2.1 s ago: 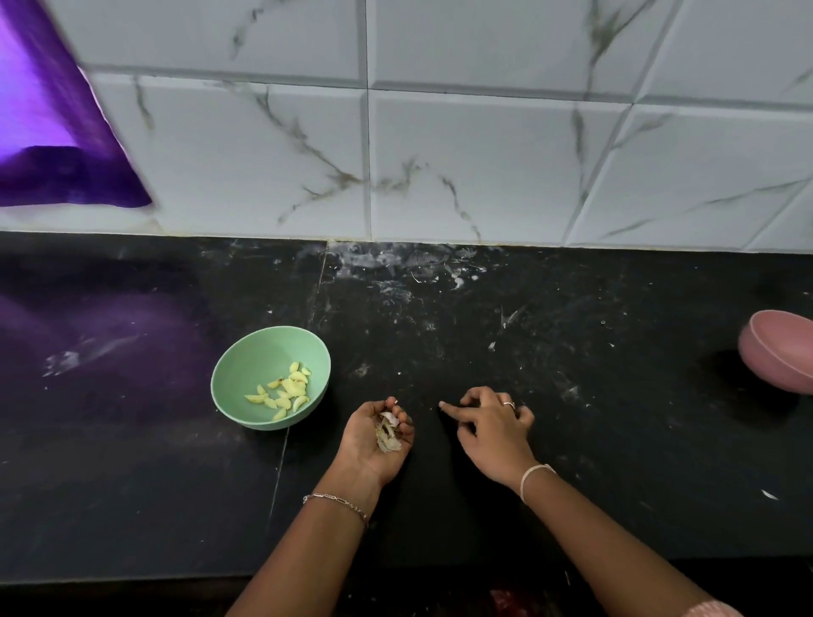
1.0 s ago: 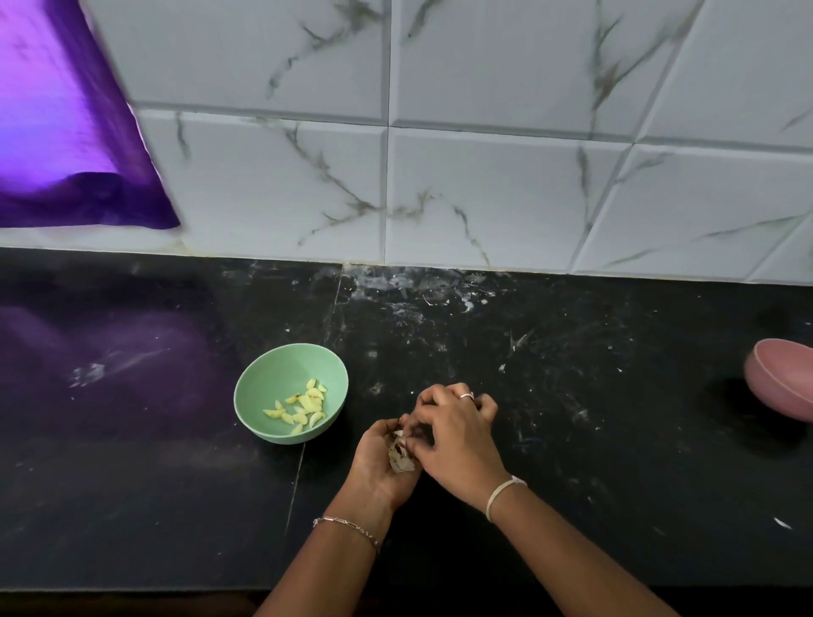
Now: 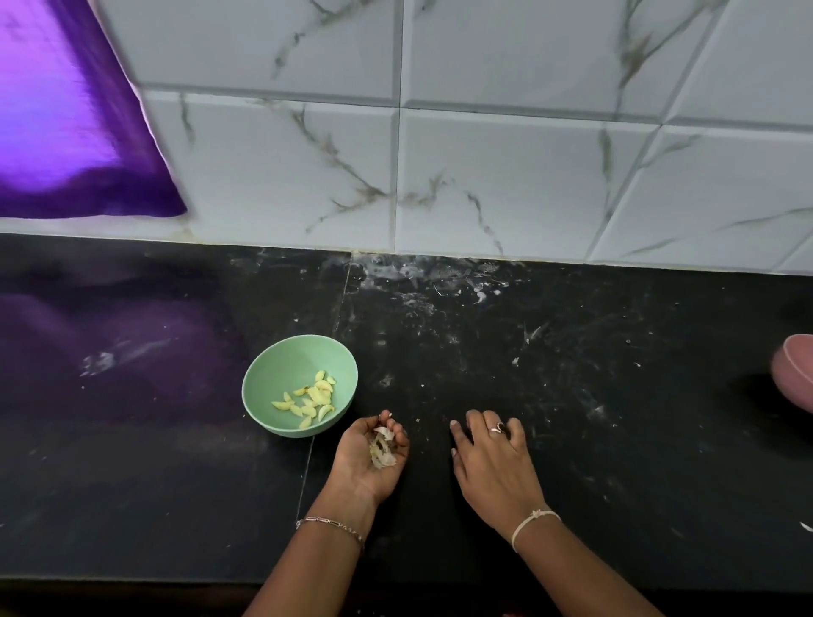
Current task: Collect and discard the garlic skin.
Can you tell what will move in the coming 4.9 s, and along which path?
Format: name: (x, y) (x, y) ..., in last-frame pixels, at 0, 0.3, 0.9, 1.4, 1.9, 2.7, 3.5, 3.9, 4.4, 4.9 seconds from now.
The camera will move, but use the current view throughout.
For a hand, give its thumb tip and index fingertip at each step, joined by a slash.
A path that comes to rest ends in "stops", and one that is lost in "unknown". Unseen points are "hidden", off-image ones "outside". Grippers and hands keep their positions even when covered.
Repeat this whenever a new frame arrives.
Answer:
bunch of garlic skins: (382, 448) (370, 448) (366, 452) (335, 465) (342, 471) (379, 465) (388, 461) (367, 466) (327, 518) outside
left hand: (385, 420)/(391, 412) (373, 420)/(379, 414) (371, 424)/(376, 416) (336, 435)/(342, 427) (346, 440)/(351, 434) (385, 436)/(391, 431) (393, 433)/(399, 427) (375, 433)/(379, 431) (322, 480)/(323, 484) outside
right hand: (457, 460)/(461, 433) (446, 433)/(429, 400) (446, 402)/(426, 369) (437, 437)/(405, 414) (467, 463)/(439, 428) (486, 448)/(460, 411) (431, 439)/(415, 433) (365, 458)/(364, 448) (343, 488)/(328, 465) (230, 602)/outside

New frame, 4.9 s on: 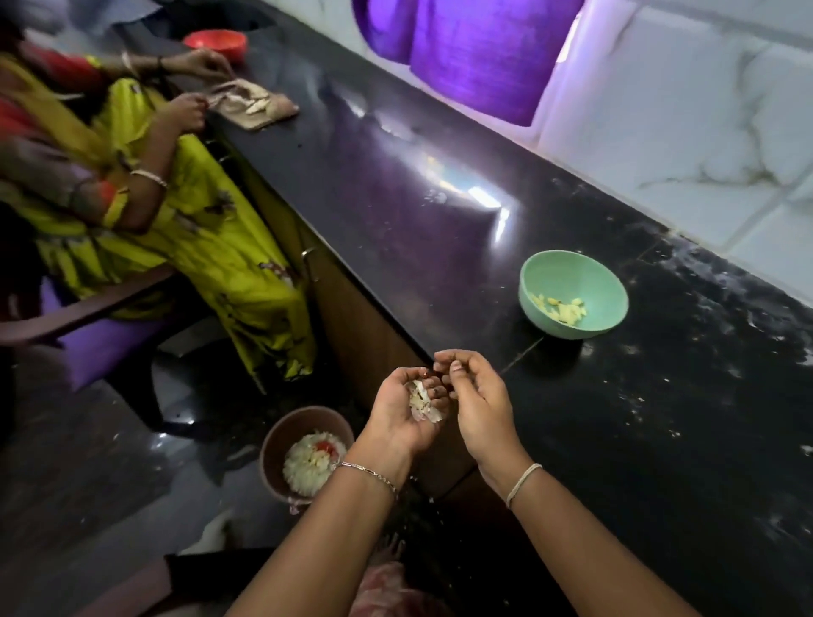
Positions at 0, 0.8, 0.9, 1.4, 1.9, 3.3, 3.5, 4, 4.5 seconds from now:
bunch of garlic skins: (423, 402) (297, 445) (295, 448) hidden hidden hidden hidden hidden hidden
left hand: (428, 377)/(434, 374) (288, 435)/(298, 424) (286, 441)/(298, 429) (262, 454)/(297, 443) (249, 453)/(291, 445) (255, 447)/(289, 437) (262, 448)/(295, 437) (250, 425)/(266, 417) (259, 358)/(248, 355)
right hand: (454, 369)/(436, 358) (321, 417)/(309, 423) (327, 420)/(316, 426) (306, 443)/(295, 442) (289, 437)/(283, 436) (300, 443)/(309, 444) (276, 435)/(277, 426) (293, 427)/(297, 406) (284, 366)/(291, 323)

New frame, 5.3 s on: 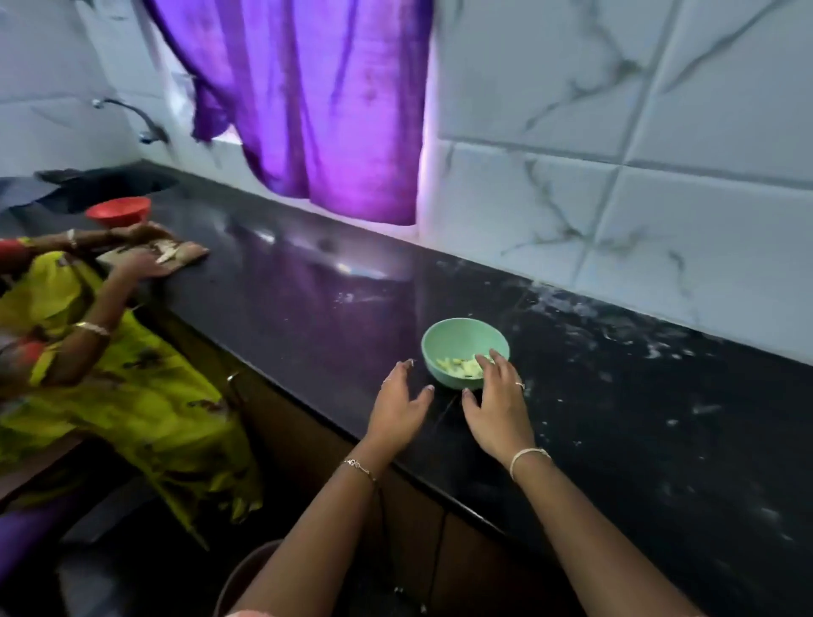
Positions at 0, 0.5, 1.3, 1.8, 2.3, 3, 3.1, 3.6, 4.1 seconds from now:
green bowl of peeled garlic cloves: (465, 351) (467, 356) (535, 381) (607, 414) (595, 412) stops
left hand: (432, 386)/(408, 358) (444, 362)/(435, 347) (496, 372)/(491, 356) (576, 397)/(569, 382) (571, 391)/(568, 377) (569, 387)/(569, 385) (569, 386)/(569, 384) (568, 387)/(562, 386) (563, 389)/(560, 386)
right hand: (466, 390)/(478, 356) (490, 366)/(517, 359) (550, 401)/(568, 381) (637, 433)/(662, 410) (630, 391)/(637, 366) (597, 406)/(595, 390) (601, 409)/(597, 390) (650, 395)/(625, 375) (648, 417)/(661, 394)

